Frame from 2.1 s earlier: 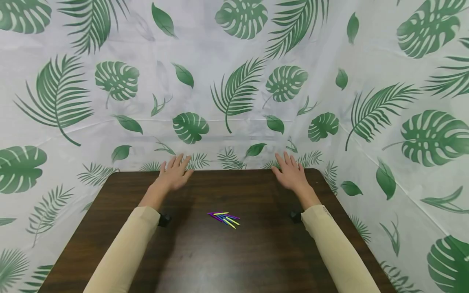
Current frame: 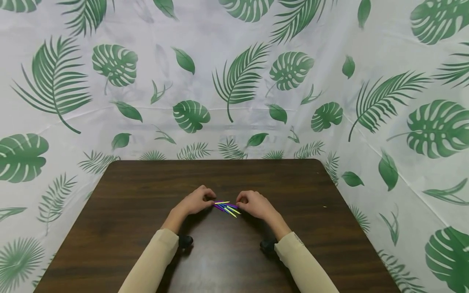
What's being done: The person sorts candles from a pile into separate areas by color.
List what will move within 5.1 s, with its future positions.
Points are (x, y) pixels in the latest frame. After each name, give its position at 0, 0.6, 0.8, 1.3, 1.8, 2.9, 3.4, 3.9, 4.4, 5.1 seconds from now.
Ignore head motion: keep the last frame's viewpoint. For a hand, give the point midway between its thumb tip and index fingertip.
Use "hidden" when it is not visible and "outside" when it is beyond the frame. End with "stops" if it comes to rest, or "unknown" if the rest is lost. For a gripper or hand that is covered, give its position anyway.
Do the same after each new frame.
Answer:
purple candle: (232, 206) (232, 206) (232, 205) (233, 203) (237, 201) (259, 192) stops
right hand: (239, 204) (239, 206) (240, 207) (241, 205) (244, 202) (265, 193) (267, 194) (267, 193) (268, 191) (258, 188)

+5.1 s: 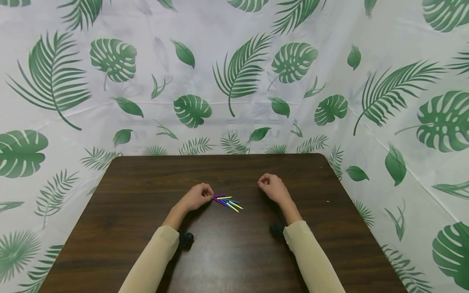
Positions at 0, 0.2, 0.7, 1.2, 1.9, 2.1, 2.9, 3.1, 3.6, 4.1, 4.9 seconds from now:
purple candle: (221, 196) (221, 196) (221, 196) (221, 196) (222, 196) (222, 194) (234, 189) (238, 188) (251, 183) (263, 182) (266, 184)
right hand: (260, 184) (252, 185) (236, 194) (227, 195) (228, 194) (229, 194) (242, 188) (247, 187) (258, 184) (270, 183) (274, 186)

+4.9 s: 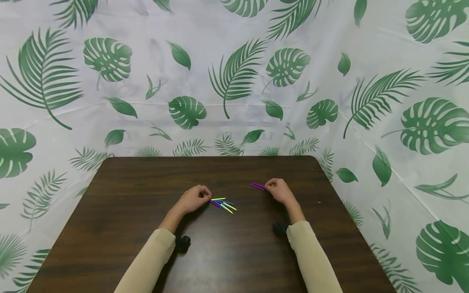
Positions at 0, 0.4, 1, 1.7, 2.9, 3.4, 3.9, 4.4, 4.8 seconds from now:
blue candle: (226, 203) (226, 203) (226, 203) (226, 203) (226, 201) (227, 200) (227, 199) (230, 193) (234, 185)
right hand: (268, 187) (267, 187) (267, 187) (262, 185) (231, 201) (232, 202) (233, 201) (236, 194) (240, 186)

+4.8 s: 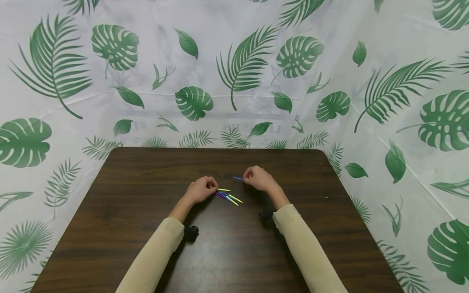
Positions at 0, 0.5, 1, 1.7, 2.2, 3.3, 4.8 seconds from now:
yellow candle: (224, 190) (224, 189) (224, 189) (223, 190) (224, 189) (216, 174) (214, 173)
left hand: (219, 188) (219, 188) (220, 188) (219, 189) (220, 188) (211, 176) (209, 174)
right hand: (246, 180) (249, 177) (250, 177) (251, 157) (254, 155) (250, 189) (249, 192)

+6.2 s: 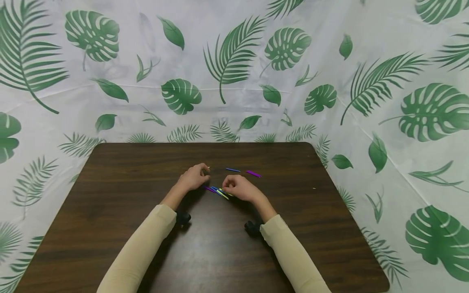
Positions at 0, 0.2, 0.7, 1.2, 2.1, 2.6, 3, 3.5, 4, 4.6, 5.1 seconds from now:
purple candle: (210, 190) (210, 190) (209, 189) (208, 189) (209, 191) (213, 186) (225, 181) (240, 174) (256, 168) (256, 171) (256, 172)
left hand: (211, 174) (213, 178) (207, 179) (206, 180) (207, 184) (208, 185) (212, 186) stops
right hand: (225, 190) (222, 190) (215, 190) (213, 190) (213, 191) (221, 187) (231, 183) (246, 175) (261, 171) stops

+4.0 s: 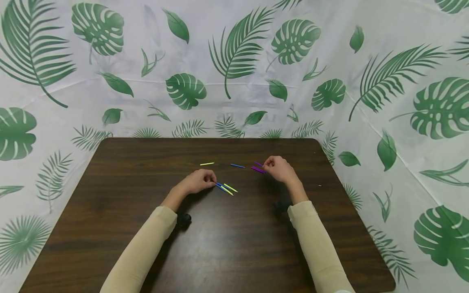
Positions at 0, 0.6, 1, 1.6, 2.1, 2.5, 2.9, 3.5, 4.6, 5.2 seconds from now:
blue candle: (220, 186) (220, 186) (220, 186) (220, 186) (220, 186) (219, 186) (218, 186) (218, 186) (238, 163) (238, 162)
right hand: (266, 167) (267, 169) (267, 169) (264, 166) (237, 177) (223, 188) (220, 188) (221, 188) (240, 164) (242, 162)

